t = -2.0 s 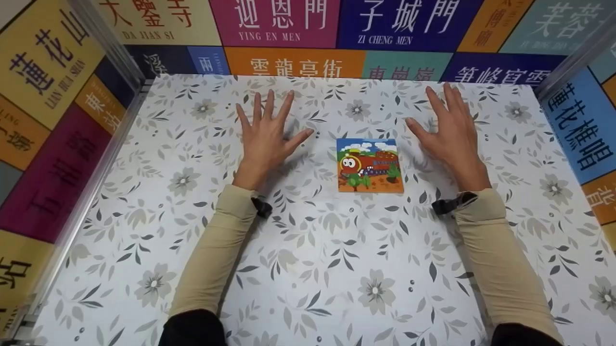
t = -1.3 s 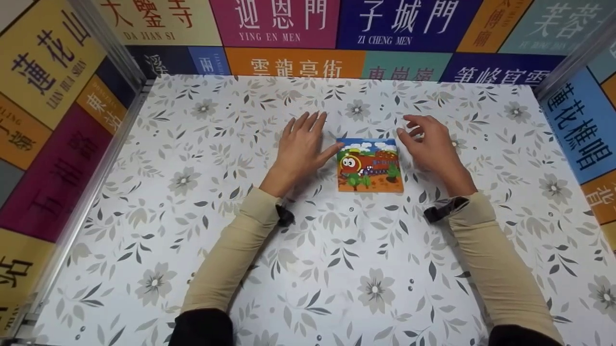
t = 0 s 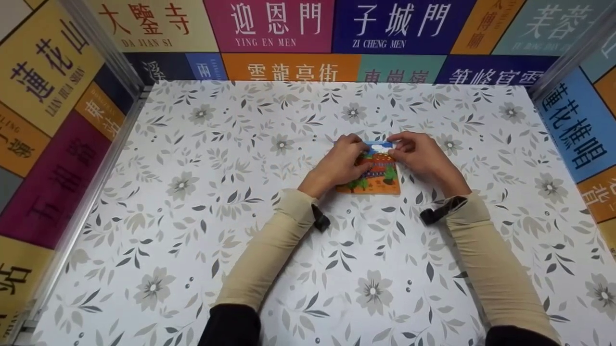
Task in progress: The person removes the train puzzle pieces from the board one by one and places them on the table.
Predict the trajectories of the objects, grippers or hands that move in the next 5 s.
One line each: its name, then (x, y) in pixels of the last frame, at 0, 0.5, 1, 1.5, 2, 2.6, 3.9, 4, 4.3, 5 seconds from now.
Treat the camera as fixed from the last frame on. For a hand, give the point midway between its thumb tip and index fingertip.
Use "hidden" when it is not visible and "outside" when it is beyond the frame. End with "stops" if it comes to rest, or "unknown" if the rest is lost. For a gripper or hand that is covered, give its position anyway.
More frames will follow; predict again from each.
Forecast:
puzzle piece with cloud and red train roof: (381, 152) (381, 152) (381, 152) (381, 152) (383, 151) (382, 151) (375, 146) (374, 146) (362, 142) (327, 140)
left hand: (377, 153) (380, 149) (382, 148) (382, 150) (382, 150) (383, 147) (376, 141) (374, 141) (364, 138) (331, 136)

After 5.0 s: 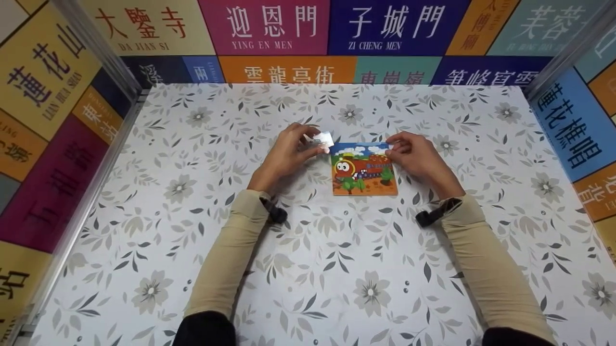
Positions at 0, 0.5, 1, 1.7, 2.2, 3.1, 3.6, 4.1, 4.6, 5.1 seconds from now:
left hand: (327, 138) (317, 143) (320, 144) (326, 141) (351, 148) (363, 151) (362, 154) (364, 153) (366, 151) (368, 149)

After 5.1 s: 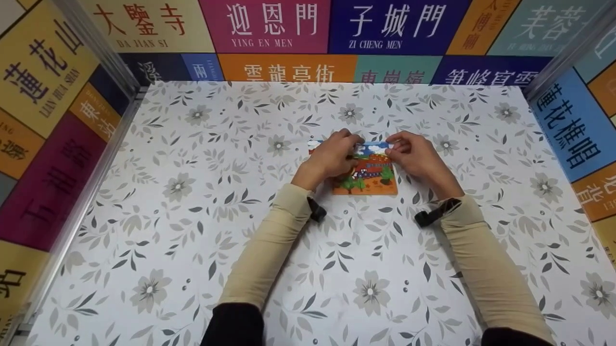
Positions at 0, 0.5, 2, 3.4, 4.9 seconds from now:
puzzle piece with blue sky between clouds: (361, 151) (359, 149) (345, 143) (298, 144) (298, 147)
left hand: (368, 148) (367, 147) (355, 141) (305, 142) (300, 140)

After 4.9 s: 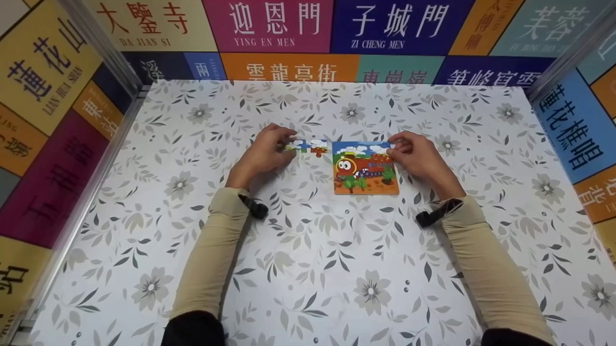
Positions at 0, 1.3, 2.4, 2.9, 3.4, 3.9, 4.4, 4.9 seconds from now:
corner puzzle piece with cloud and green hill: (344, 152) (344, 152) (344, 152) (342, 150) (341, 150) (332, 145) (316, 136) (305, 135)
left hand: (302, 140) (346, 149) (351, 149) (348, 148) (346, 145) (333, 138) (319, 130) (308, 129)

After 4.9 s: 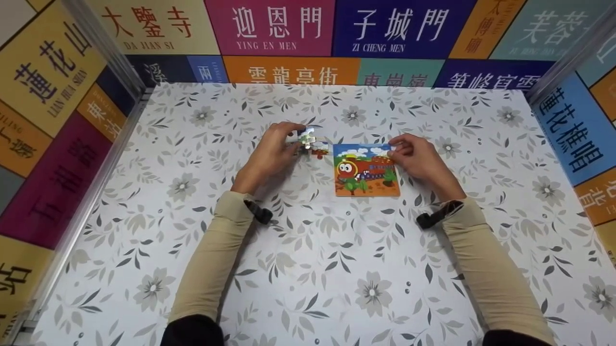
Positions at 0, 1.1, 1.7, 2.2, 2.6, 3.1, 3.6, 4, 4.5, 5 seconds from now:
corner puzzle piece with cloud and green hill: (307, 137) (280, 140) (279, 150) stops
left hand: (309, 131) (284, 134) (281, 144) (283, 144) (280, 142) (308, 141) (347, 154) (367, 164) (380, 166) (386, 168)

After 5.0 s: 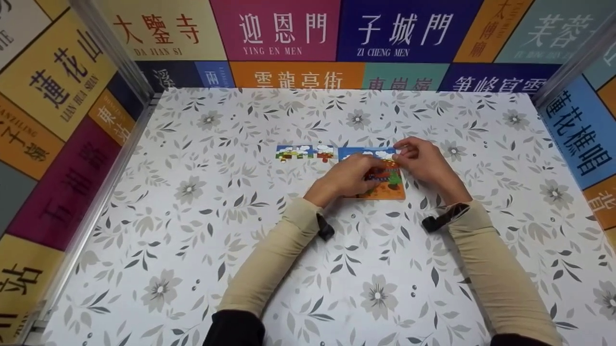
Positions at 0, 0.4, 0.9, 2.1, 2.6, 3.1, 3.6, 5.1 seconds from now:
puzzle piece with red carriage and cactus: (389, 174) (389, 174) (388, 172) (387, 169) (375, 160) (362, 158) (351, 155) (324, 170)
left hand: (391, 171) (390, 172) (393, 166) (392, 163) (384, 155) (370, 151) (355, 153) (328, 168)

